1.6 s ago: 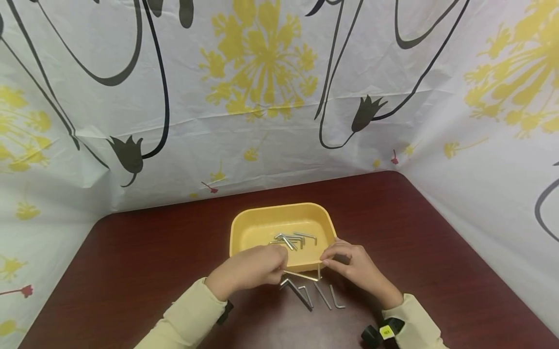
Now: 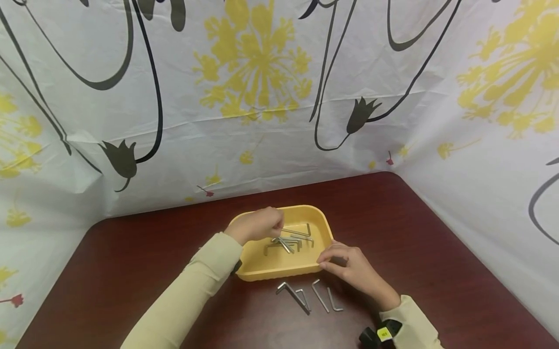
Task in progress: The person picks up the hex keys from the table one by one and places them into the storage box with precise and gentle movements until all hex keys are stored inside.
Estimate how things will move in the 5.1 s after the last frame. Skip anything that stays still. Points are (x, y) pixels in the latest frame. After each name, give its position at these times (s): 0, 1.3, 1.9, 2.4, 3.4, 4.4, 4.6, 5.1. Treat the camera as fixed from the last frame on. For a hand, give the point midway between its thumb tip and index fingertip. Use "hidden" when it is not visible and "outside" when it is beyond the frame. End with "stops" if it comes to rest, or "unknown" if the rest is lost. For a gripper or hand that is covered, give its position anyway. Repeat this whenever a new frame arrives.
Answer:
left hand: (279, 230) (280, 235) (276, 234) (277, 235) (284, 226) (289, 250) (290, 257) (291, 277)

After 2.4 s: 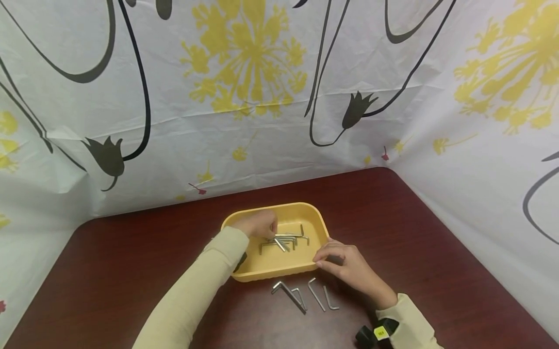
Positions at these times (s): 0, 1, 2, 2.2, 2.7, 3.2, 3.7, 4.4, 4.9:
left hand: (272, 233) (280, 224) (284, 250) (285, 257) (287, 277) (286, 299) (280, 301) (271, 295) (272, 295)

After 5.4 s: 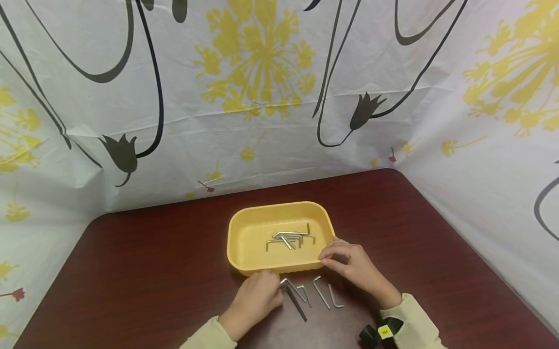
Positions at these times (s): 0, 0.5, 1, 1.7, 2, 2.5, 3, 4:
black hex key: (294, 300) (296, 294) (286, 260) (290, 232) (293, 227) (294, 223) (294, 230) (292, 228)
left hand: (278, 295) (275, 290) (268, 260) (271, 231) (275, 222) (278, 218) (282, 223) (279, 230)

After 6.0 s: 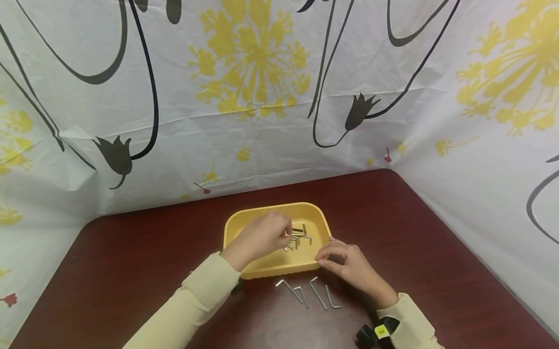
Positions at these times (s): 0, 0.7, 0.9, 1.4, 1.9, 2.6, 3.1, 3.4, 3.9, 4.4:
medium silver hex key: (291, 289) (291, 289) (291, 289) (291, 289) (291, 289) (292, 290) (291, 300) (292, 300) (289, 286) (281, 266)
left hand: (293, 238) (286, 263) (283, 269) (277, 288) (273, 292) (280, 291) (280, 293) (277, 294) (272, 282) (262, 263)

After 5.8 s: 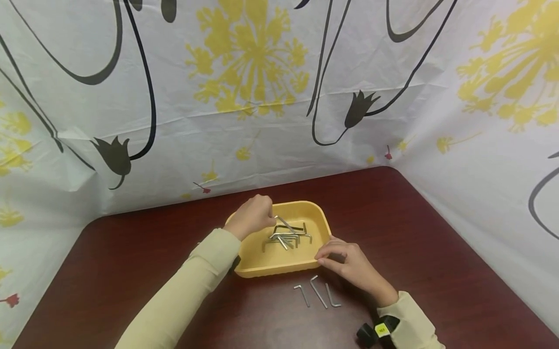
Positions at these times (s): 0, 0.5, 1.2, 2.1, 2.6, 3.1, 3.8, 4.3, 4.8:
left hand: (272, 220) (279, 219) (282, 227) (279, 231) (279, 231) (280, 229) (287, 230) (294, 246) (295, 264)

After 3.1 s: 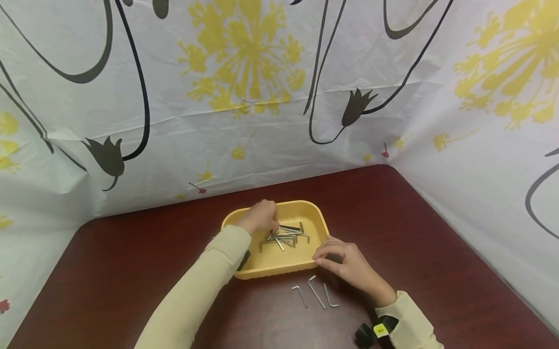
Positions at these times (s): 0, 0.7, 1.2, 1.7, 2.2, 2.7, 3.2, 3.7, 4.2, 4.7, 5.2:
small silver hex key: (301, 295) (301, 295) (301, 295) (301, 295) (301, 295) (301, 295) (303, 297) (311, 301) (310, 305) (311, 299) (305, 282)
left hand: (278, 229) (285, 230) (292, 247) (293, 265) (291, 282) (291, 290) (301, 290) (308, 292) (305, 297) (303, 294) (294, 277)

